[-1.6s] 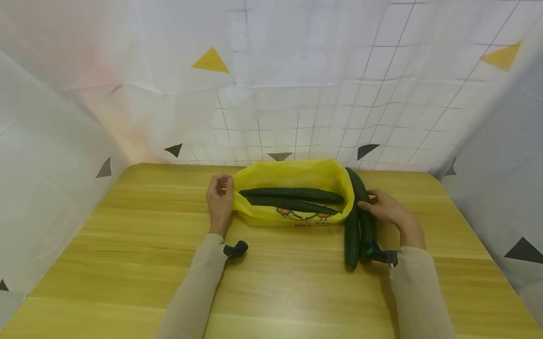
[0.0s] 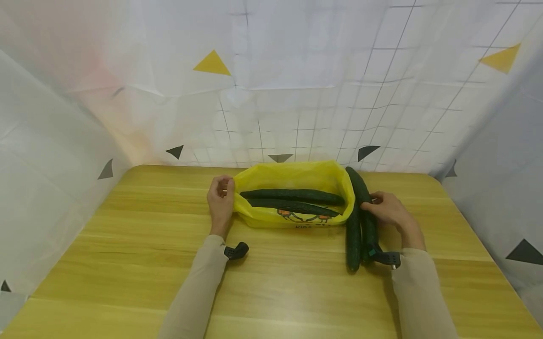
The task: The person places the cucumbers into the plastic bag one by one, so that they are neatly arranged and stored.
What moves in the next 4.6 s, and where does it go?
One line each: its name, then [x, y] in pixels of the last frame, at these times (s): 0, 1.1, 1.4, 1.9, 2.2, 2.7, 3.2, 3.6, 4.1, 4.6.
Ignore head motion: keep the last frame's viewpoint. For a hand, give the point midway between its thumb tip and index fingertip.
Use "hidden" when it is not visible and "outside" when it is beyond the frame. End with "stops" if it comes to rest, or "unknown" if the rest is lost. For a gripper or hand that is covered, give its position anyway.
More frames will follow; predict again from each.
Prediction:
curved dark green cucumber: [368, 212] [374, 201] [376, 195] [378, 184] [381, 179] [389, 168] [392, 162] [396, 154] [401, 146] [385, 148]
right hand: [370, 200] [379, 187] [381, 182] [387, 174] [389, 170] [397, 161] [400, 157] [403, 153] [405, 149] [390, 151]

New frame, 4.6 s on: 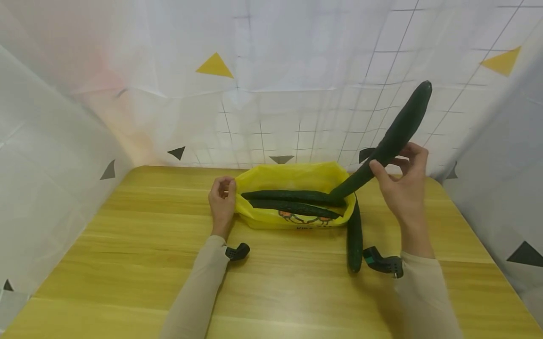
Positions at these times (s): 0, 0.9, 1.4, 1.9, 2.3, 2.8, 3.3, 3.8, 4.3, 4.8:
curved dark green cucumber: [386, 151] [352, 162] [331, 170] [320, 174] [312, 177] [303, 181] [295, 186] stops
right hand: [391, 153] [358, 165] [340, 174] [332, 177] [323, 180] [316, 183] [307, 186] [305, 185] [302, 185] [300, 183]

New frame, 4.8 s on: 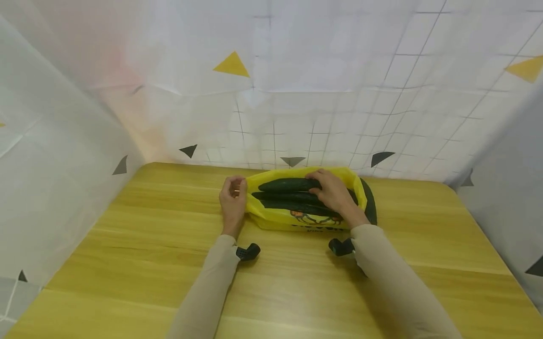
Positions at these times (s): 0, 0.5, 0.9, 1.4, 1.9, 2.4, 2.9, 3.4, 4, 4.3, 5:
right hand: [312, 184] [312, 183] [312, 183] [312, 184] [314, 184] [318, 185] [321, 186] [326, 186] [343, 181] [354, 181] [376, 182]

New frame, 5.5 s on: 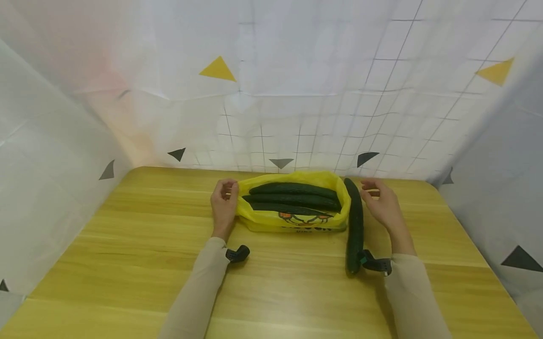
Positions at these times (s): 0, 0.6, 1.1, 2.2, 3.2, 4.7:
straight dark green cucumber: [356, 226] [356, 226] [359, 224] [362, 218] [369, 206] [380, 171]
right hand: [367, 186] [360, 201] [360, 205] [364, 199] [372, 185] [390, 161]

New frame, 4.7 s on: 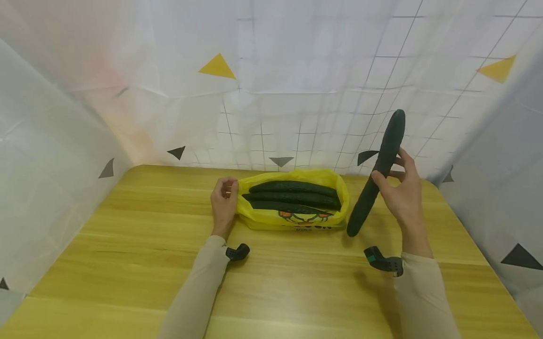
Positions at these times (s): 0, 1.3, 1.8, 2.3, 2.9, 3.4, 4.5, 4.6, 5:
straight dark green cucumber: [381, 172] [404, 155] [395, 156] [365, 164] [339, 173] [325, 176] [303, 183] stops
right hand: [391, 160] [413, 151] [404, 154] [377, 161] [347, 171] [331, 177] [310, 185] stops

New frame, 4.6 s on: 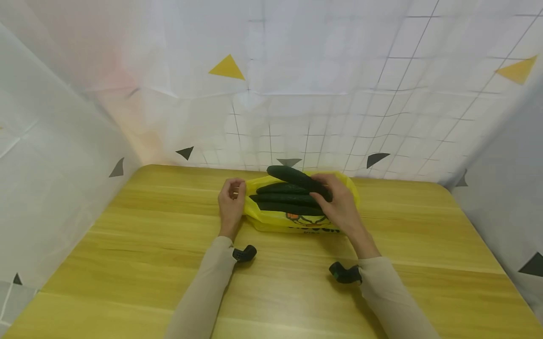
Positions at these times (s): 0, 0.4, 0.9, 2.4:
straight dark green cucumber: [311, 186] [307, 186] [303, 189] [300, 195]
right hand: [318, 187] [315, 188] [310, 191] [300, 199]

